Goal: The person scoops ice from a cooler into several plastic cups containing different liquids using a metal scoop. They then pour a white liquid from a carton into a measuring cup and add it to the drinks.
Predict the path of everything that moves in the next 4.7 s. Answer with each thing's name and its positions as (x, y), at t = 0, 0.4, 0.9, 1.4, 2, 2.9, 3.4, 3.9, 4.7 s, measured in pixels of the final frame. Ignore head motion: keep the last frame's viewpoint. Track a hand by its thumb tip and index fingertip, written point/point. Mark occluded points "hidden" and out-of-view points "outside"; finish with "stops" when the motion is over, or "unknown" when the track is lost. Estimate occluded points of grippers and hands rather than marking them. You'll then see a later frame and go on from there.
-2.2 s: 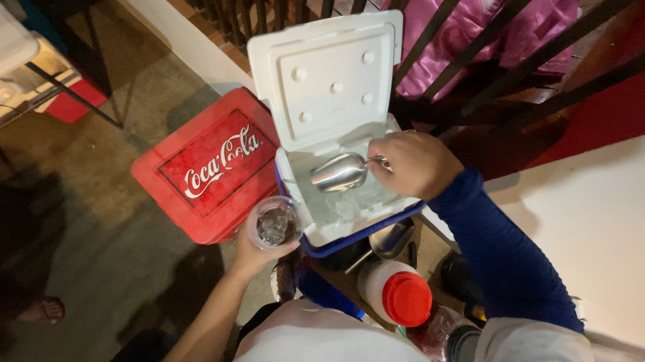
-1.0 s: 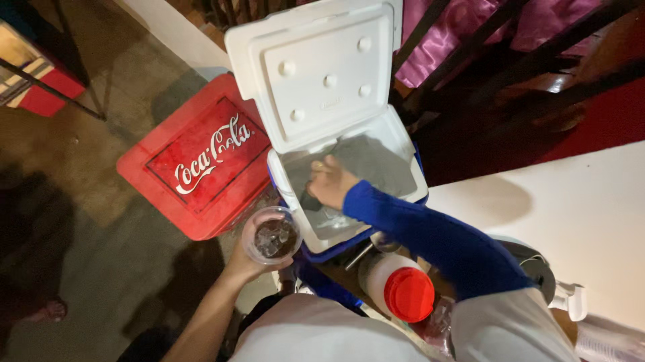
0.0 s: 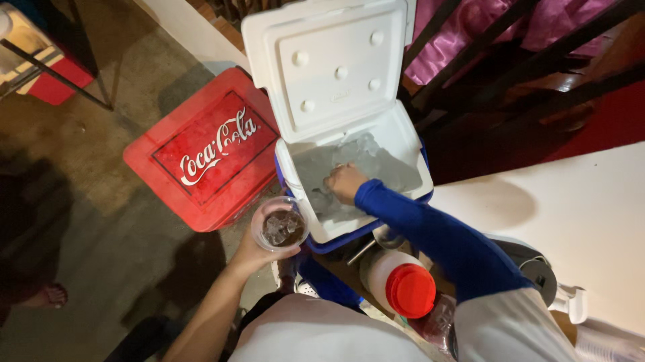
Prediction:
metal ice scoop: (324, 193) (336, 192) (338, 179) (371, 174) (358, 176) (335, 199) (337, 200) (357, 164) (371, 159)
clear plastic cup of dark brown drink: (281, 225) (279, 223) (275, 222) (279, 224) (281, 226) (278, 224) (272, 220) (262, 193) (325, 176)
left hand: (298, 251)/(288, 210) (296, 250)/(286, 208) (294, 247)/(280, 208) (295, 249)/(284, 206) (293, 253)/(287, 209) (292, 249)/(286, 206) (287, 246)/(278, 203) (284, 217)/(260, 169) (342, 201)/(323, 152)
right hand: (336, 189)/(332, 187) (355, 188)/(355, 183) (369, 181)/(364, 175) (393, 170)/(396, 168) (373, 171)/(377, 173) (342, 189)/(342, 185) (359, 196)/(358, 191) (389, 163)/(384, 160) (407, 157)/(402, 152)

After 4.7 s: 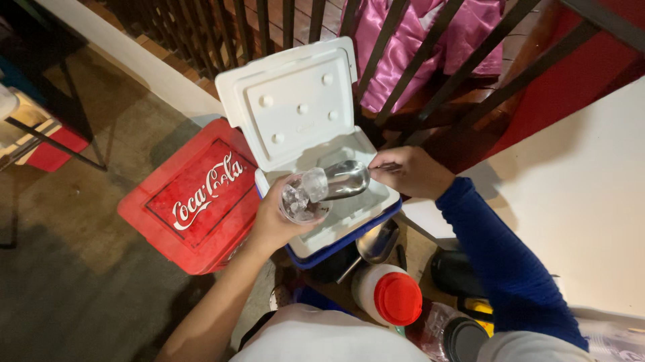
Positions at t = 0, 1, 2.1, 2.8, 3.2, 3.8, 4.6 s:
metal ice scoop: (343, 180) (344, 202) (320, 222) (315, 208) (312, 214) (324, 211) (342, 194)
clear plastic cup of dark brown drink: (304, 199) (254, 210) (243, 215) (242, 218) (239, 216) (238, 215) (294, 211)
left hand: (322, 220)/(301, 178) (279, 227)/(248, 192) (268, 235)/(239, 201) (266, 239)/(236, 205) (262, 236)/(231, 203) (262, 234)/(230, 200) (316, 230)/(287, 189)
right hand: (373, 176)/(369, 172) (362, 194)/(365, 194) (340, 214)/(339, 208) (322, 203)/(317, 200) (325, 201)/(324, 198) (347, 194)/(347, 194) (374, 182)/(375, 182)

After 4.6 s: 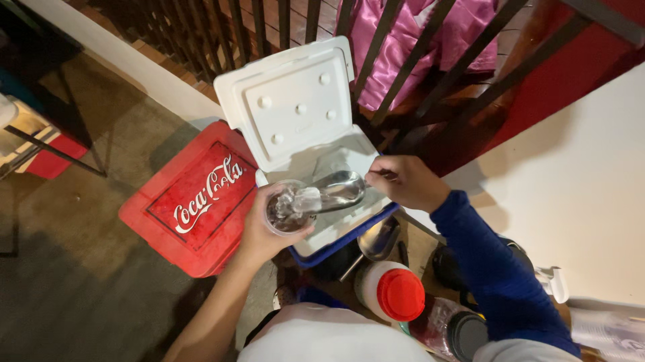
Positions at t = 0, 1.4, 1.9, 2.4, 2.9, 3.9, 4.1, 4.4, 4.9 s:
clear plastic cup of dark brown drink: (289, 209) outside outside hidden outside outside hidden hidden hidden
left hand: (311, 228)/(282, 188) outside outside outside outside outside outside outside outside
right hand: (368, 179)/(369, 179) outside outside outside outside outside outside unknown

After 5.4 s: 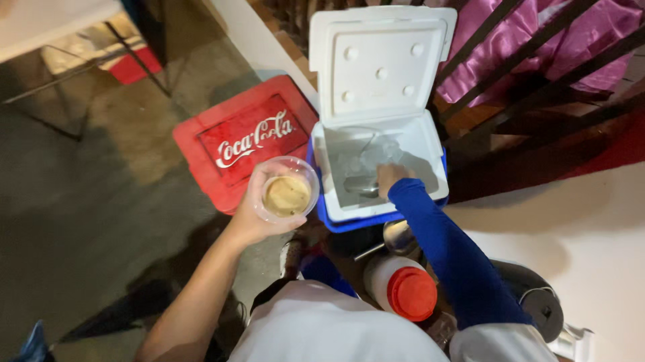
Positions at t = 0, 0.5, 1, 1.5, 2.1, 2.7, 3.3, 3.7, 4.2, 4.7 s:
metal ice scoop: (362, 184) (410, 160) (395, 193) (396, 185) (387, 187) (350, 189) (354, 203) (353, 193) (354, 182) (358, 190)
clear plastic cup of tan foamy coffee: (285, 191) (292, 180) (300, 184) (302, 181) (301, 183) stops
left hand: (303, 222)/(286, 173) (301, 214)/(301, 171) (309, 215)/(310, 175) (311, 213)/(312, 174) (309, 217)/(310, 178) stops
right hand: (385, 187)/(383, 183) (425, 162)/(424, 161) (405, 180)/(408, 183) (411, 178)/(413, 182) (402, 181)/(405, 184) (358, 183)/(354, 182) (368, 188)/(370, 192) (372, 186)/(370, 190) (360, 173)/(364, 172) (369, 184)/(370, 187)

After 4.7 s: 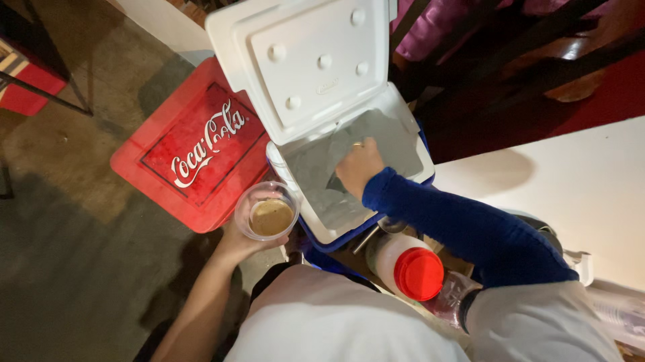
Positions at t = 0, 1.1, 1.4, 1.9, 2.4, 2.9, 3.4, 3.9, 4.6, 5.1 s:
metal ice scoop: (337, 181) (334, 193) (349, 194) (284, 196) (337, 167) (324, 204) (324, 194) (324, 184) (316, 180) (317, 173)
clear plastic cup of tan foamy coffee: (268, 213) (271, 213) (267, 211) (271, 209) (251, 209) (264, 206) (262, 208) (263, 210) (263, 209) (260, 206)
left hand: (288, 242)/(277, 199) (289, 242)/(278, 200) (288, 237)/(274, 195) (294, 228)/(268, 181) (278, 230)/(251, 186) (284, 230)/(268, 189) (283, 234)/(268, 190) (284, 234)/(268, 190) (282, 233)/(267, 188) (280, 230)/(262, 187)
right hand: (347, 173)/(349, 174) (354, 178)/(354, 176) (367, 175)/(367, 180) (315, 172)/(322, 168) (378, 164)/(376, 158) (332, 190)/(333, 191) (328, 189)/(329, 188) (335, 181)/(335, 176) (335, 181)/(334, 179) (340, 178)/(342, 178)

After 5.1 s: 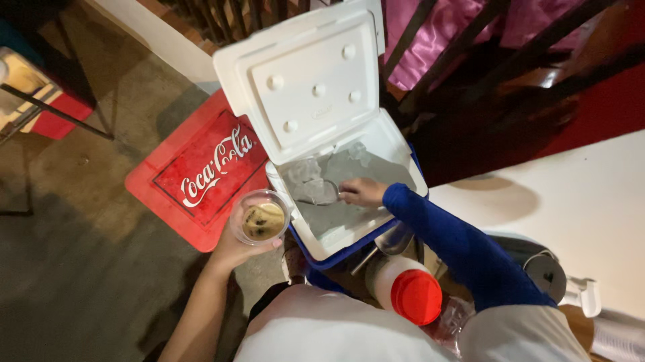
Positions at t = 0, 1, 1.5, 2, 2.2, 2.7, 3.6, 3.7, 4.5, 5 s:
metal ice scoop: (319, 191) (326, 178) (343, 149) (334, 187) (326, 186) (322, 186) (314, 186) (314, 184) (307, 202) (322, 189)
clear plastic cup of tan foamy coffee: (261, 218) (277, 192) (270, 189) (250, 211) (242, 214) (242, 212) (229, 221) (229, 221) (273, 217) (237, 214)
left hand: (279, 241)/(264, 201) (298, 214)/(270, 168) (297, 211)/(266, 167) (277, 231)/(245, 191) (269, 235)/(239, 195) (268, 234)/(241, 192) (258, 239)/(230, 198) (258, 240)/(230, 200) (294, 239)/(274, 192) (262, 235)/(238, 194)
right hand: (341, 196)/(343, 196) (363, 173)/(361, 165) (393, 152)/(390, 143) (351, 186)/(354, 186) (335, 183)/(337, 187) (322, 201)/(323, 201) (342, 193)/(342, 186) (340, 187)/(340, 182) (345, 201)/(342, 188) (336, 189)/(340, 185)

